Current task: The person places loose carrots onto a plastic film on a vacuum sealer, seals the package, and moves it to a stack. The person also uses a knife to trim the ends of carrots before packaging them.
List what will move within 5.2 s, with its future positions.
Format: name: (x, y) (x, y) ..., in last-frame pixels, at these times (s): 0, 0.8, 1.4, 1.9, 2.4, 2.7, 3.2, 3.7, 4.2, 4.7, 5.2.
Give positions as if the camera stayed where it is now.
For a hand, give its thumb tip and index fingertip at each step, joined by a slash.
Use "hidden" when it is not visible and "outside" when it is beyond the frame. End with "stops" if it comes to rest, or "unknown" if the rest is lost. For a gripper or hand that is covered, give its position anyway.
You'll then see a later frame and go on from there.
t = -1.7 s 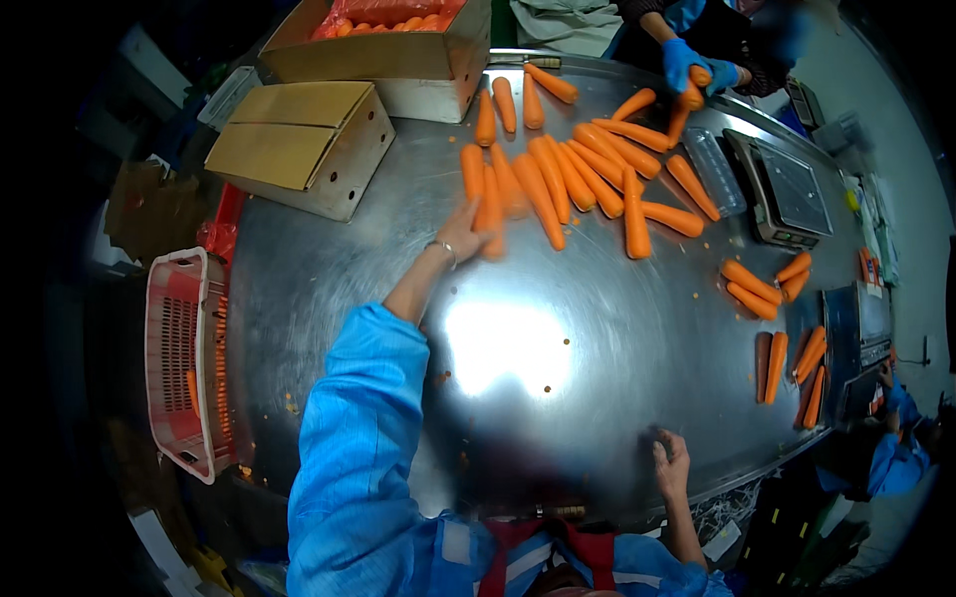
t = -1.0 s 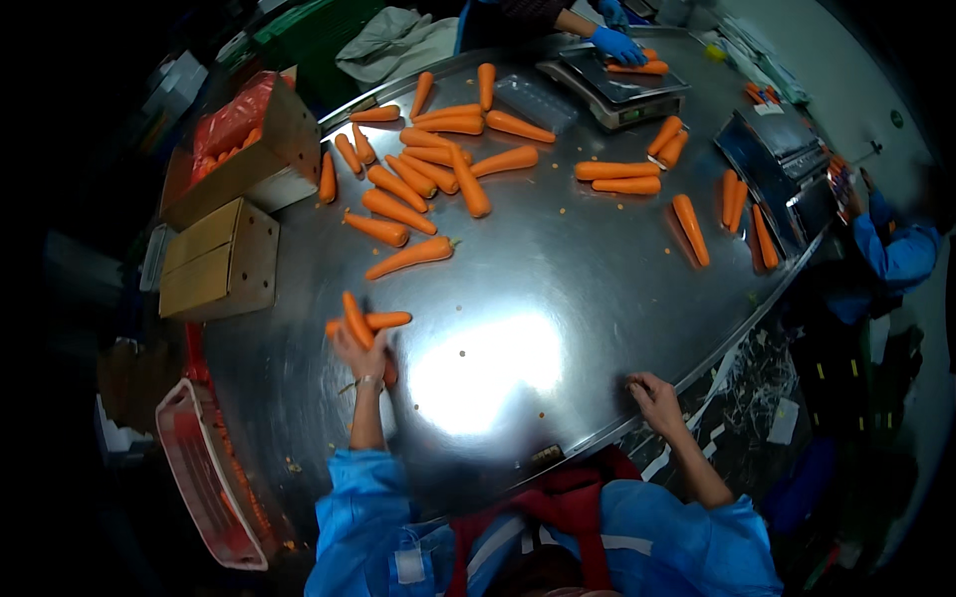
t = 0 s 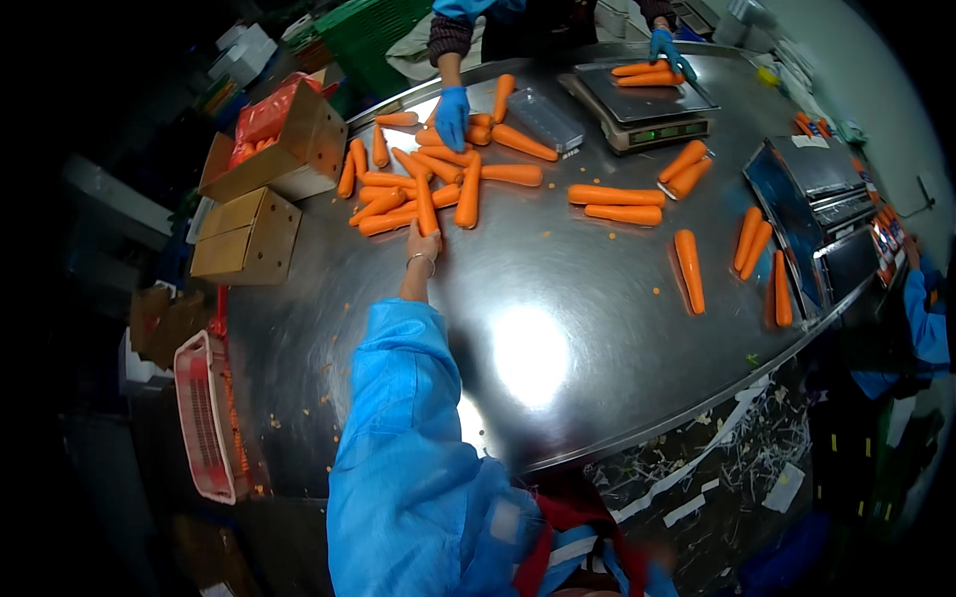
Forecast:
large carrot with a green stem end: (435, 199) (447, 198) (265, 418) (367, 536) (418, 521) (419, 513) (394, 500) (384, 399) (435, 229) (446, 226) (446, 226)
small knife: (460, 475) (460, 475) (460, 475) (461, 459) (506, 476) (428, 479) (432, 463) (489, 420) (515, 421) (524, 425) (534, 430)
left hand: (440, 230)/(416, 216) (462, 202)/(454, 178) (284, 418)/(264, 404) (385, 529)/(360, 524) (394, 500)/(418, 481) (410, 500)/(426, 475) (419, 504)/(403, 480) (429, 397)/(402, 369) (476, 250)/(474, 221) (654, 290)/(652, 264) (725, 257)/(706, 228)
right hand: (646, 547)/(644, 545) (654, 541)/(651, 540) (488, 426)/(486, 422) (483, 455)/(488, 448) (517, 469)/(520, 486) (455, 472)/(453, 462) (466, 438)/(463, 432) (516, 424)/(518, 417) (537, 438)/(541, 426) (802, 434)/(776, 407) (923, 434)/(912, 435)

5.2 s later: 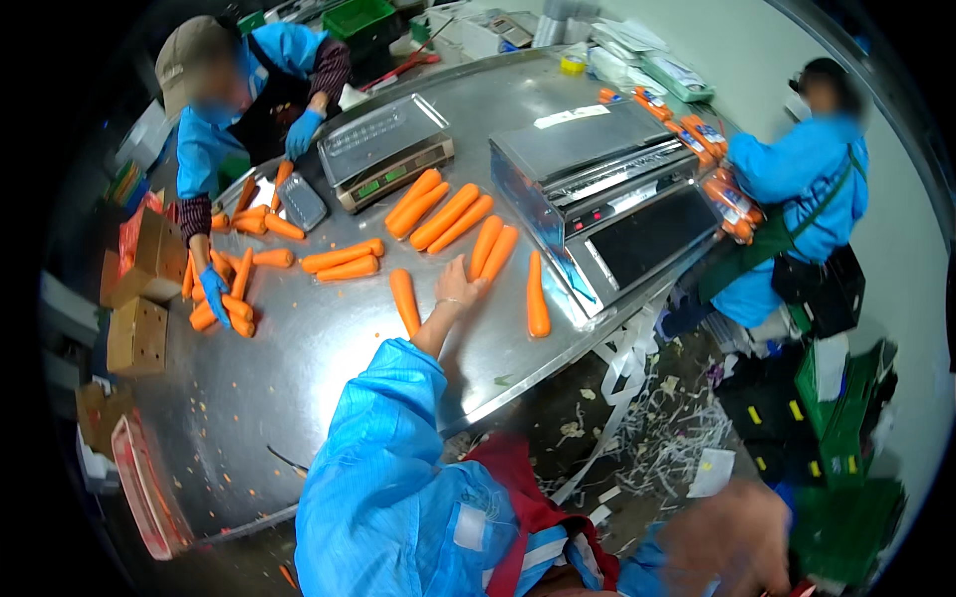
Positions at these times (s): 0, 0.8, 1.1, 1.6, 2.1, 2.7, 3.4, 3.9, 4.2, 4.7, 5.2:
clear tray of carrots: (491, 251) (492, 260) (492, 255) (479, 243) (584, 135) (583, 139) (596, 135) (596, 135) (596, 135) (613, 152) (646, 235)
left hand: (481, 279)/(458, 255) (483, 267)/(461, 272) (505, 289)/(469, 261) (494, 276)/(455, 241) (568, 163)/(564, 130) (559, 142)/(515, 137) (549, 217)/(556, 208) (541, 174)/(543, 175) (511, 106)/(540, 82) (559, 166)/(560, 176) (577, 265)/(591, 268)
right hand: (704, 507)/(658, 509) (493, 290)/(503, 277) (515, 298)/(518, 292) (499, 277)/(487, 268) (614, 143)/(603, 144) (611, 120)/(599, 125) (659, 157)/(649, 160) (665, 122)/(664, 126) (629, 79)/(619, 69) (640, 137)/(635, 150) (682, 214)/(672, 226)

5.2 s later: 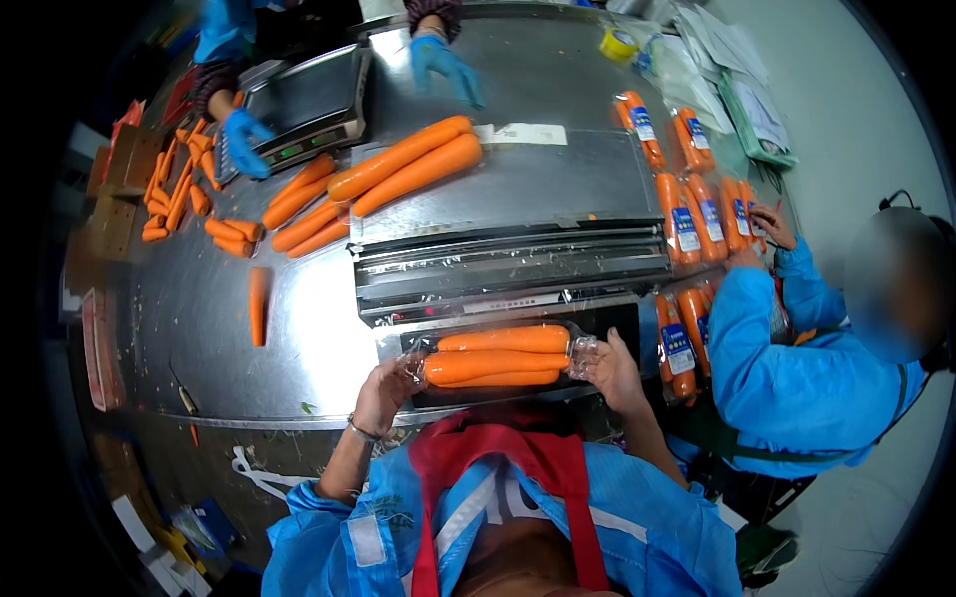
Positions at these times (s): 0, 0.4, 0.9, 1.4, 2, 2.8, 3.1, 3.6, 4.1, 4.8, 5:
clear tray of carrots: (496, 358) (501, 382) (504, 426) (472, 464) (492, 433) (684, 216) (680, 216) (691, 218) stops
clear tray of carrots: (408, 166) (408, 166) (408, 166) (408, 166) (408, 166) (409, 159) (397, 166) (433, 170) (484, 198) (476, 201) (476, 201)
left hand: (389, 353)/(420, 354) (410, 344)/(410, 361) (437, 360)/(437, 373) (431, 422)/(446, 432) (413, 401)/(437, 400) (427, 169)/(417, 150) (399, 205)/(385, 146) (421, 216)/(418, 144) (447, 218)/(457, 144) (356, 247)/(362, 249) (299, 184)/(305, 174)
right hand: (601, 335)/(575, 343) (604, 367)/(593, 382) (504, 418)/(479, 397) (495, 404)/(476, 377) (566, 411)/(541, 397) (708, 251)/(701, 246) (709, 244)/(698, 248) (714, 260)/(714, 268) (638, 224)/(636, 216) (634, 209)/(629, 211) (686, 153)/(680, 147)

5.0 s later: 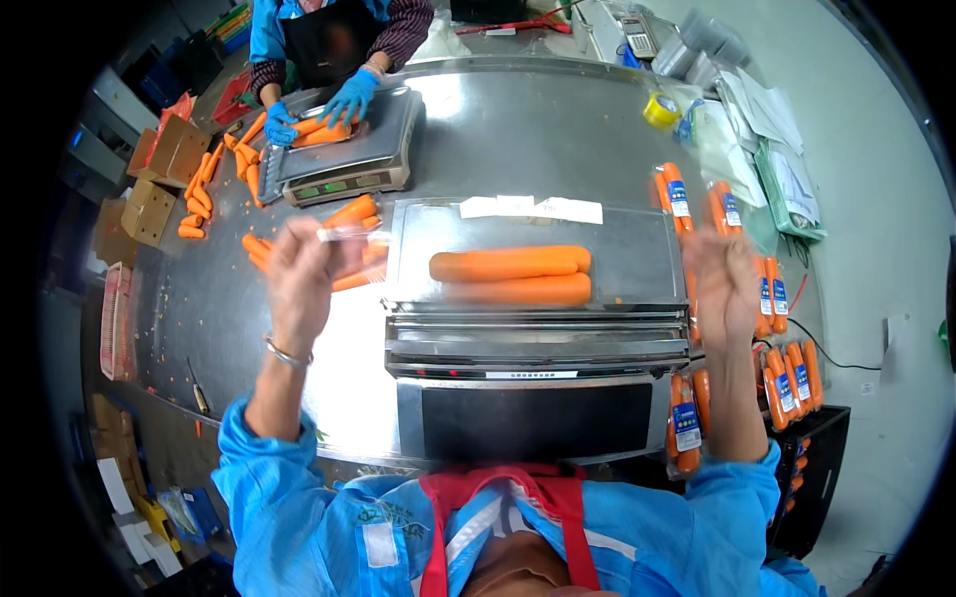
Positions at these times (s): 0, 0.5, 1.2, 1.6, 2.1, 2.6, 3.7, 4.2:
clear tray of carrots: (512, 275) (518, 277) (509, 413) (514, 449) (492, 478) (452, 479) (671, 418) (677, 407)
clear tray of carrots: (321, 131) (321, 131) (321, 131) (321, 131) (321, 131) (321, 131) (433, 218) (507, 264)
left hand: (345, 238)/(352, 229) (437, 254)/(446, 236) (423, 399)/(434, 412) (445, 396)/(436, 408) (473, 428)/(461, 435) (457, 477)/(491, 461) (437, 271)/(437, 201) (519, 297)/(527, 235)
right hand: (715, 248)/(710, 241) (604, 251)/(591, 231) (597, 414)/(587, 421) (611, 461)/(603, 466) (522, 482)/(496, 478) (476, 504)/(457, 462) (699, 447)/(699, 456) (671, 417)/(670, 417)

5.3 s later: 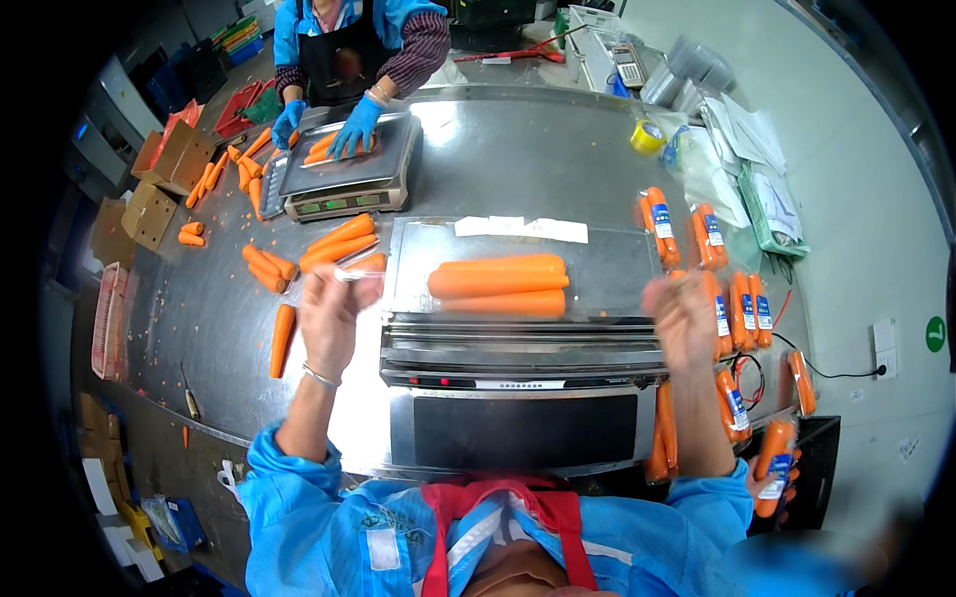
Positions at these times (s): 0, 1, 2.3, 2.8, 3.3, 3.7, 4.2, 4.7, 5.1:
piece of clear plastic film: (508, 307) (507, 384) (501, 388) (501, 388) (501, 388) (513, 382) (549, 406) (473, 493) (317, 453)
left hand: (352, 276)/(354, 274) (408, 413)/(424, 405) (459, 308)/(472, 277) (461, 307)/(472, 277) (459, 305)/(472, 273) (398, 356)/(406, 329) (518, 449)/(540, 421) (456, 498)/(455, 493) (326, 463)/(322, 451)
right hand: (680, 279)/(675, 277) (606, 402)/(595, 390) (561, 289)/(548, 252) (562, 289)/(547, 254) (570, 287)/(557, 255) (621, 351)/(627, 360) (573, 430)/(574, 447) (486, 492)/(496, 492) (551, 349)/(542, 338)

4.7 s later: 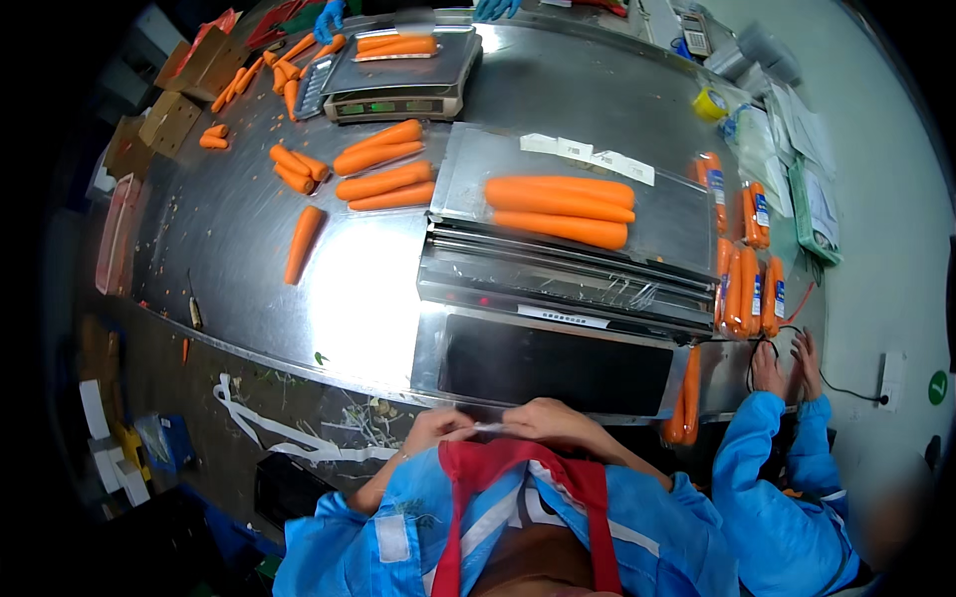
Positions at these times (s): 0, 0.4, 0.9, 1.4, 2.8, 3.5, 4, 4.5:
clear tray of carrots: (560, 210) (560, 210) (560, 210) (560, 210) (529, 362) (543, 419) (509, 451) (555, 428)
piece of clear plastic film: (488, 428) (326, 369) hidden hidden hidden hidden hidden hidden
left hand: (470, 431)/(470, 426) (338, 380)/(334, 367) (430, 242)/(453, 242) (411, 188)/(415, 190) (434, 337)/(450, 346) (502, 350)/(486, 362) (464, 430)/(492, 427) (500, 387)/(535, 385)
right hand: (507, 428)/(515, 430) (607, 282)/(599, 270) (678, 291)/(655, 278) (732, 248)/(727, 242) (621, 366)/(608, 372) (567, 394)/(560, 398) (563, 401)/(547, 386) (576, 457)/(580, 428)

